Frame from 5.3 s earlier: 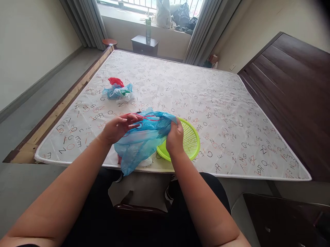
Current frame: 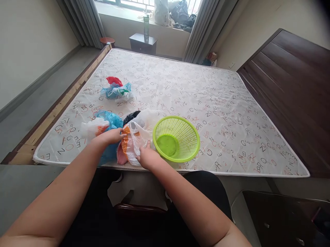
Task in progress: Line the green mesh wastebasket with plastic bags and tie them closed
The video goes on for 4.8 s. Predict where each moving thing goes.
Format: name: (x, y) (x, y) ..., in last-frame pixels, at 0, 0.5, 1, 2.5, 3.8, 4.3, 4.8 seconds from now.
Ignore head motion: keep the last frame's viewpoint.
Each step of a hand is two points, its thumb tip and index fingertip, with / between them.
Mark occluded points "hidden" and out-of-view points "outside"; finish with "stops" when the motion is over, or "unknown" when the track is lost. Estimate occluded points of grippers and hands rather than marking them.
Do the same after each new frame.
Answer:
large white bag with orange print: (136, 139) (131, 137) (133, 137) (163, 120) (176, 137) (178, 144) (174, 133)
right hand: (137, 159)/(141, 149) (137, 147)/(135, 145) (161, 131)/(160, 127) (181, 136)/(185, 127) (181, 135)/(182, 126) (176, 137)/(173, 131) (204, 130)/(204, 131)

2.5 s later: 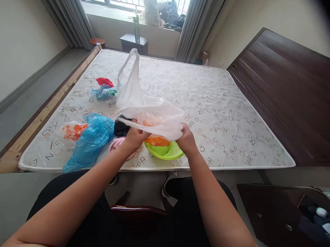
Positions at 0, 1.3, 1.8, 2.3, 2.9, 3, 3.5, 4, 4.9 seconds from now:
large white bag with orange print: (151, 119) (165, 136) (166, 142) (162, 132) (163, 127) (162, 132) (162, 138) stops
right hand: (170, 134)/(174, 126) (171, 133)/(172, 125) (167, 136)/(164, 130) (193, 127)/(193, 129) (176, 137)/(172, 130) (171, 142)/(166, 137) (177, 154)/(180, 157) (175, 156)/(177, 158) (177, 143)/(182, 134)

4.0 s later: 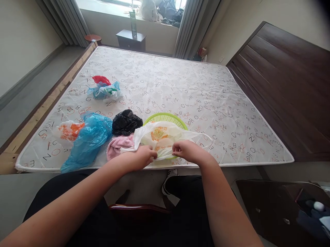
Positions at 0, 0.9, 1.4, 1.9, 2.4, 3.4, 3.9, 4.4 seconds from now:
large white bag with orange print: (161, 138) (162, 137) (163, 139) (160, 139) (157, 137) (151, 140) (148, 136) (147, 131)
green mesh wastebasket: (166, 137) (166, 137) (165, 135) (162, 136) (157, 134) (151, 138) (149, 133) (147, 130)
left hand: (152, 161)/(154, 162) (149, 140)/(142, 140) (150, 152)/(144, 141) (143, 128)/(142, 134) (141, 132)/(136, 126) unknown
right hand: (174, 154)/(176, 156) (176, 141)/(181, 131) (181, 153)/(178, 135) (182, 152)/(176, 135) (182, 139)/(176, 127) (172, 145)/(171, 127) (167, 134)/(168, 127) (165, 144)/(164, 139)

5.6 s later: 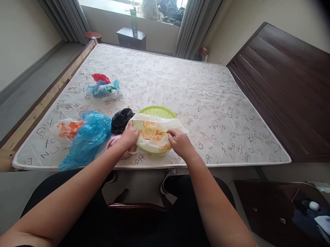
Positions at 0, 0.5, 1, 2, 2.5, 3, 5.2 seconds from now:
large white bag with orange print: (154, 134) (162, 140) (160, 147) (157, 141) (162, 145) (163, 153) (177, 154)
green mesh wastebasket: (156, 128) (163, 138) (160, 146) (158, 140) (163, 145) (164, 153) (173, 154)
left hand: (138, 132)/(134, 120) (144, 142)/(145, 124) (146, 136)/(146, 126) (141, 130)/(142, 126) (145, 133)/(147, 131) (148, 138)/(150, 136) (157, 153)/(157, 144)
right hand: (171, 135)/(166, 135) (177, 126)/(182, 117) (176, 127)/(171, 129) (176, 131)/(175, 123) (155, 141)/(157, 146) (163, 137)/(163, 137) unknown

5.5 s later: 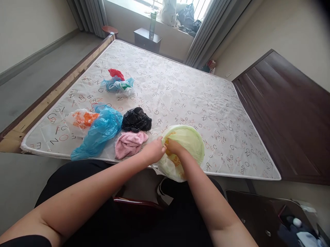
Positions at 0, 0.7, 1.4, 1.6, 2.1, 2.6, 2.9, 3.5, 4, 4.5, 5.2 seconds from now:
large white bag with orange print: (181, 151) (168, 139) (167, 138) (164, 138) (162, 138) (164, 137) (164, 137) (168, 137) (169, 137) (170, 134) (169, 134)
green mesh wastebasket: (180, 152) (170, 140) (166, 138) (167, 138) (164, 138) (166, 137) (167, 137) (172, 138) stops
left hand: (163, 147)/(163, 140) (151, 125)/(146, 116) (169, 151)/(171, 145) (169, 162)/(159, 159) (157, 159)/(156, 160) (155, 158)/(156, 161) (155, 157)/(156, 161) (154, 131)/(147, 134) (155, 133)/(152, 128) (134, 124)/(132, 124) (135, 132)/(133, 127)
right hand: (165, 144)/(166, 142) (191, 128)/(190, 124) (184, 136)/(185, 125) (183, 137)/(184, 126) (175, 133)/(173, 125) (176, 132)/(171, 131) (180, 129)/(176, 127) (189, 134)/(189, 125) (190, 133)/(192, 129) stops

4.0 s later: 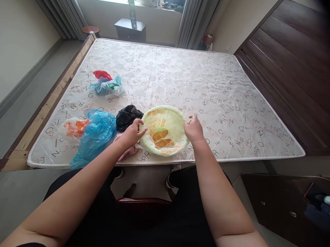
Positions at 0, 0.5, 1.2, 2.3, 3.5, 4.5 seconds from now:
large white bag with orange print: (163, 131) (165, 128) (164, 127) (167, 124) stops
green mesh wastebasket: (163, 132) (166, 129) (164, 129) (169, 129) stops
black plastic bag: (128, 117) (130, 117) (128, 118) (147, 120) (153, 130) (156, 135)
left hand: (147, 129)/(143, 125) (127, 124)/(126, 123) (131, 132)/(129, 126) (152, 135)/(153, 134) unknown
right hand: (186, 123)/(188, 118) (190, 125)/(191, 118) (188, 123)/(190, 117) (150, 131)/(148, 119) (152, 134)/(148, 133) (158, 131)/(157, 122)

